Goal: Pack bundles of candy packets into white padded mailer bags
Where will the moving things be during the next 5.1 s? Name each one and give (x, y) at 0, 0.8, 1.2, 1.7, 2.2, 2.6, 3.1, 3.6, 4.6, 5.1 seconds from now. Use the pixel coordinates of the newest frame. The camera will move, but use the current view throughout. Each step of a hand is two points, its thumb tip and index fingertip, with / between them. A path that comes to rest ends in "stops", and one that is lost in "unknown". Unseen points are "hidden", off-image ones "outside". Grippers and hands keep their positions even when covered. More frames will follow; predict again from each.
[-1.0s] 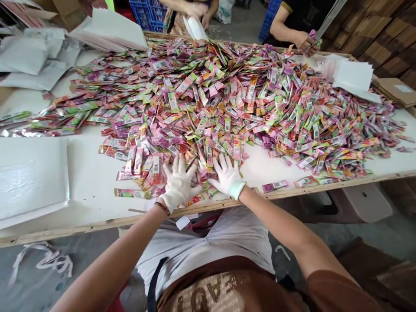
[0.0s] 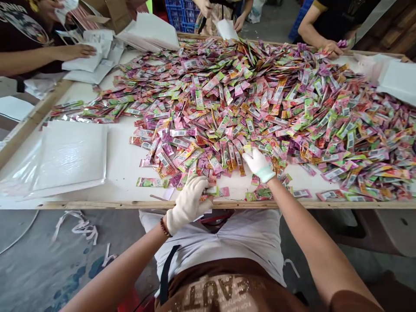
bundle of candy packets: (209, 188) (153, 156) (191, 153) (149, 162) (190, 167) (140, 171) (163, 163) (150, 179) (181, 155) (170, 148)
left hand: (208, 194)/(210, 185) (165, 160)/(162, 159) (192, 160)/(187, 159) (161, 169)/(154, 166) (191, 173)/(187, 173) (152, 177)/(146, 175) (161, 172)/(166, 166) (148, 187)/(151, 180) (181, 162)/(179, 159) (177, 155)/(172, 151)
right hand: (243, 153)/(246, 154) (226, 161)/(224, 160) (215, 197)/(213, 191) (213, 178)/(214, 166) (213, 173)/(215, 165) (213, 173)/(211, 170) (212, 174)/(207, 172) (199, 167)/(195, 154) (228, 181)/(221, 179) (210, 167)/(215, 161)

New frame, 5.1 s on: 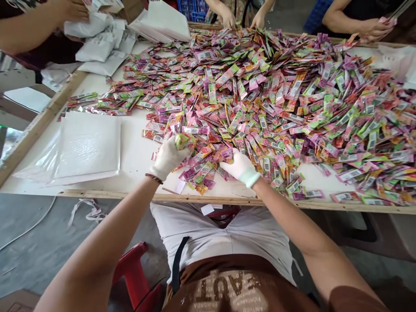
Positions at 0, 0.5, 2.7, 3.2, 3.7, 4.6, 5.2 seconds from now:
white padded mailer bag: (89, 145) (89, 145) (89, 145) (89, 145) (85, 147) (191, 159) (188, 157)
bundle of candy packets: (183, 141) (178, 159) (200, 151) (216, 161) (235, 180) (228, 181) (222, 169)
left hand: (190, 149)/(185, 145) (180, 165)/(176, 162) (216, 159)/(216, 151) unknown
right hand: (223, 162)/(227, 156) (241, 176)/(241, 169) unknown

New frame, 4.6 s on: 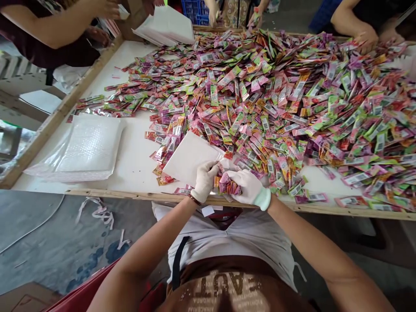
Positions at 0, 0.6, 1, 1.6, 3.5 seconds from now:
white padded mailer bag: (192, 160) (189, 158) (193, 157) (188, 158) (214, 143)
bundle of candy packets: (229, 183) (223, 171) (224, 165) hidden (212, 140)
left hand: (221, 167)/(223, 169) (211, 167)/(216, 171) (223, 169)/(223, 168) (219, 166)/(219, 171) (180, 129)/(182, 125)
right hand: (231, 194)/(223, 176) (222, 181)/(223, 168) (223, 183)/(223, 177) (223, 171)/(221, 175) (247, 126)/(277, 132)

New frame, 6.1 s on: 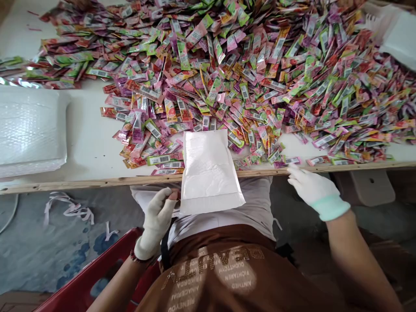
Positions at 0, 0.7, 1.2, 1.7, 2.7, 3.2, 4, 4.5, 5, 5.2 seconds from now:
white padded mailer bag: (209, 172) (206, 156) (196, 148) (124, 48) stops
bundle of candy packets: hidden hidden hidden hidden hidden hidden hidden (161, 142) (137, 129) (126, 133)
left hand: (176, 195)/(177, 192) (188, 171)/(177, 182) (165, 133)/(169, 129) unknown
right hand: (282, 177)/(274, 169) (228, 164)/(228, 167) (218, 140)/(216, 106) (155, 160)/(144, 144) (217, 148)/(218, 146) (180, 155)/(176, 149) (197, 146)/(202, 140) (182, 161)/(176, 153) (178, 159)/(177, 154) (173, 170)/(174, 160)

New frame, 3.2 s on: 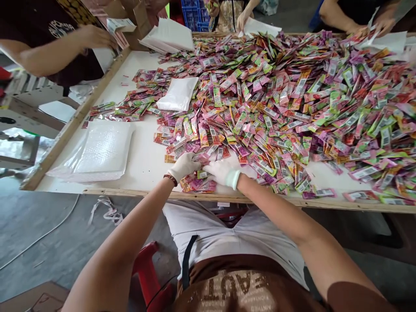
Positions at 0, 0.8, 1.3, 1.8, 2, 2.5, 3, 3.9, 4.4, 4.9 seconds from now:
bundle of candy packets: hidden hidden (195, 162) (180, 153) (172, 155) (172, 157) (176, 161) (178, 154) (198, 141) (217, 127)
left hand: (202, 164)/(196, 163) (217, 177)/(215, 168) (194, 169)/(192, 164) (185, 162)/(181, 158) (178, 166)/(177, 162) (173, 165)/(173, 156) (175, 167)/(174, 163) (181, 157)/(179, 153) (226, 154)/(229, 151) (216, 139)/(219, 129)
right hand: (209, 175)/(205, 170) (224, 168)/(228, 162) (211, 181)/(206, 173) (207, 178)/(206, 174) (202, 188)/(203, 179) (201, 172)/(200, 164) (205, 172)/(204, 166) (243, 157)/(243, 155) (229, 142)/(233, 139) (239, 139)/(240, 132)

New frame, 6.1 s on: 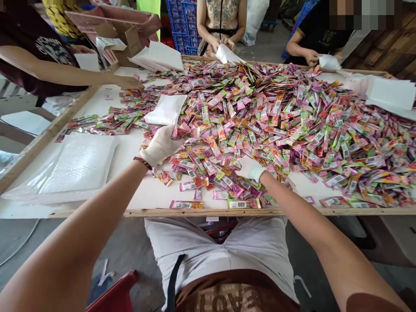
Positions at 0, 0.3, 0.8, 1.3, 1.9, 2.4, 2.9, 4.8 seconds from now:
white padded mailer bag: (80, 164) (80, 164) (80, 164) (80, 164) (80, 164) (80, 164) (80, 164) (172, 182)
bundle of candy packets: (178, 133) (170, 158) (167, 158) (179, 167) (180, 166) (199, 174) (199, 167) hidden
left hand: (186, 141)/(185, 137) (175, 162)/(176, 157) (173, 162)/(172, 158) (186, 176)/(184, 167) (184, 174)/(184, 167) (212, 177)/(209, 179) (209, 168)/(203, 166) (204, 182)/(206, 186)
right hand: (236, 173)/(237, 168) (232, 161)/(235, 160) (236, 170)/(236, 167) (214, 152)/(217, 151) (221, 167)/(219, 160) (223, 168)/(215, 151) (227, 178)/(226, 164) unknown

